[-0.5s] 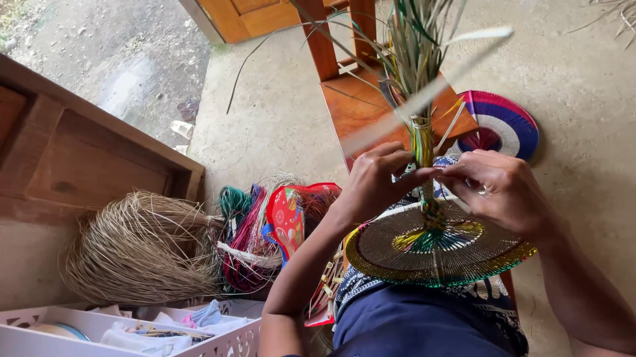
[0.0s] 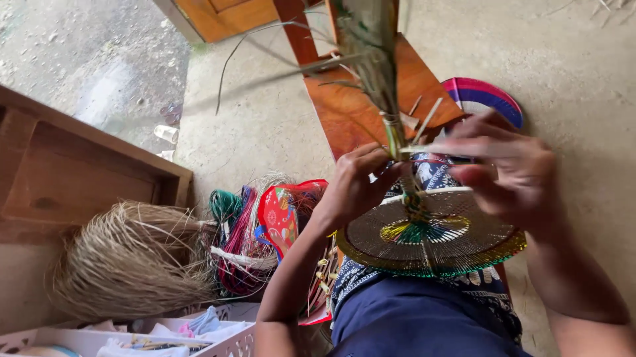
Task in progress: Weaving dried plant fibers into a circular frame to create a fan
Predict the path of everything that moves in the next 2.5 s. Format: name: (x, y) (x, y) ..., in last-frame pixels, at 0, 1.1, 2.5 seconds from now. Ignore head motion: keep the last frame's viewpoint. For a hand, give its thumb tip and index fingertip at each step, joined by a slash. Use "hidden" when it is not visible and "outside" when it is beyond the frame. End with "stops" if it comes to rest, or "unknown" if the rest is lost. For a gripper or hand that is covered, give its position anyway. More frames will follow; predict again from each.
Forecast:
round woven fan with long fiber stem: (421, 218) (434, 227) (418, 221)
pale flat fiber strip: (452, 149) (473, 168) hidden
left hand: (400, 169)/(399, 166) (420, 181)/(422, 165) (376, 168)/(364, 171)
right hand: (454, 171)/(437, 146) (474, 176)/(459, 168) (389, 176)/(387, 164)

